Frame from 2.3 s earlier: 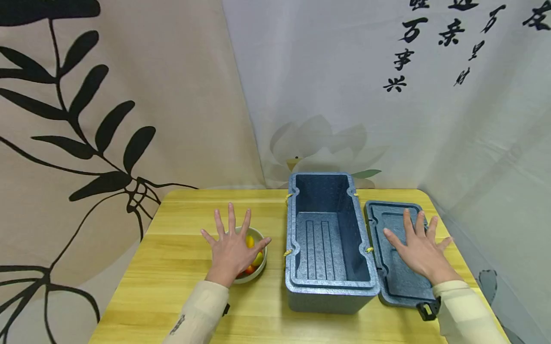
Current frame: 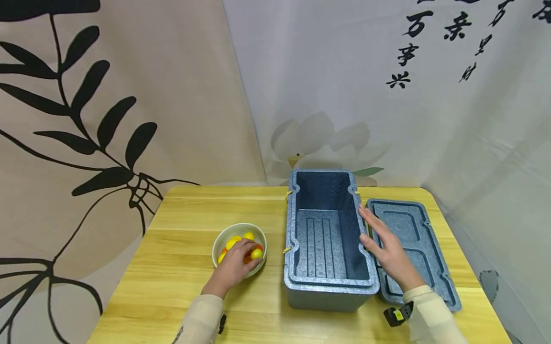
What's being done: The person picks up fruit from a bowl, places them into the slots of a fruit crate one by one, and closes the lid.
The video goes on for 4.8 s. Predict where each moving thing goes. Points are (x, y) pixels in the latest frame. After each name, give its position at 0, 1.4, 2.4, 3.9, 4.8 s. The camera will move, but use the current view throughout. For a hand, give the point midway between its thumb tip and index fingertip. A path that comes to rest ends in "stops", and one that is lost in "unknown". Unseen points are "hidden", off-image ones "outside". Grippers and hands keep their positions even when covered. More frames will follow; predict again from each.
yellow lemon: (256, 254) (250, 222) (273, 197) (312, 182) (317, 181)
left hand: (255, 253) (248, 220) (269, 197) (307, 184) (312, 182)

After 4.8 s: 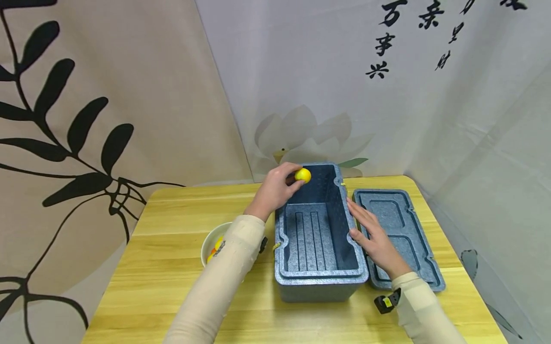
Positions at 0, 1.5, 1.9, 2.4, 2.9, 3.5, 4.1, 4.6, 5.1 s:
yellow lemon: (303, 176) (291, 209) stops
left hand: (298, 176) (262, 181) (246, 190) (231, 206) (225, 219) (223, 229) (222, 235) (223, 238) (223, 241)

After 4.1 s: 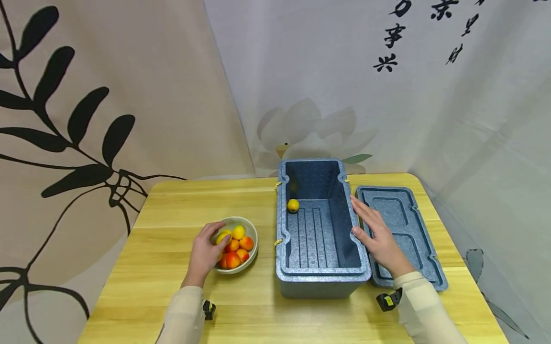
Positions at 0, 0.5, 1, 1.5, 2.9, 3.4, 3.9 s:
yellow lemon: (224, 238) (223, 238) (224, 238) (223, 238) (230, 213) (244, 201) (255, 189)
left hand: (223, 230) (224, 233) (224, 236) (223, 236) (230, 211) (244, 198) (255, 187)

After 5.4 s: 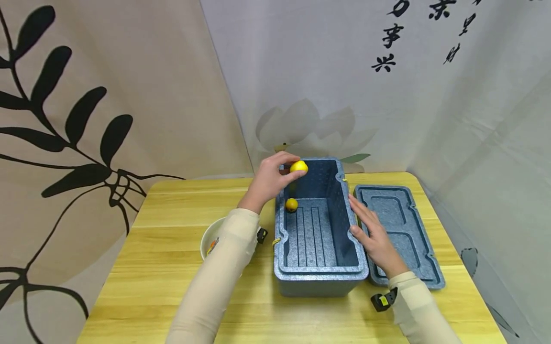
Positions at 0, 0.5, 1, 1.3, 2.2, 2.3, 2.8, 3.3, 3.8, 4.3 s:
yellow lemon: (299, 168) (307, 169) (294, 254) stops
left hand: (298, 168) (307, 168) (303, 168) (298, 171) (272, 179) (268, 181) (248, 196) (241, 211) (238, 226) (240, 233)

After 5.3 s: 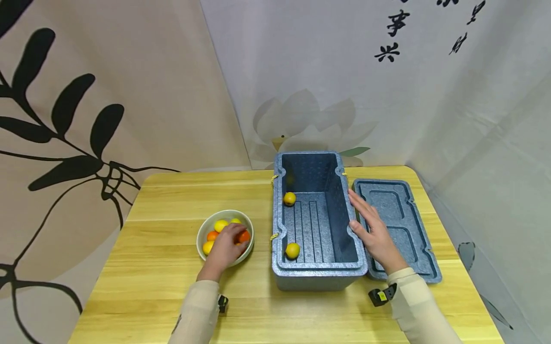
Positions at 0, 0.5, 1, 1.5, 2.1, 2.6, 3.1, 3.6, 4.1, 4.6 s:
orange-red peach: (243, 236) (244, 237) (244, 237) (242, 232) (234, 220) (232, 207) (244, 193) (248, 185) (254, 177) (264, 169)
left hand: (243, 234) (244, 237) (244, 235) (241, 230) (232, 219) (230, 205) (240, 192) (243, 184) (250, 176) (262, 169)

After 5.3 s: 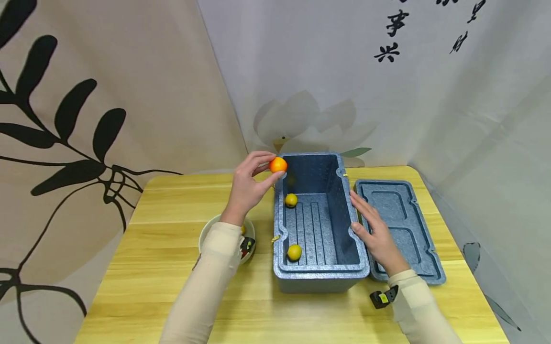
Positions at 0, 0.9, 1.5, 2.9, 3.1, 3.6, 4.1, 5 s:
orange-red peach: (278, 166) (298, 162) (306, 161) (306, 201) stops
left hand: (275, 167) (296, 162) (305, 161) (296, 165) (295, 165) (279, 170) (244, 182) (219, 222)

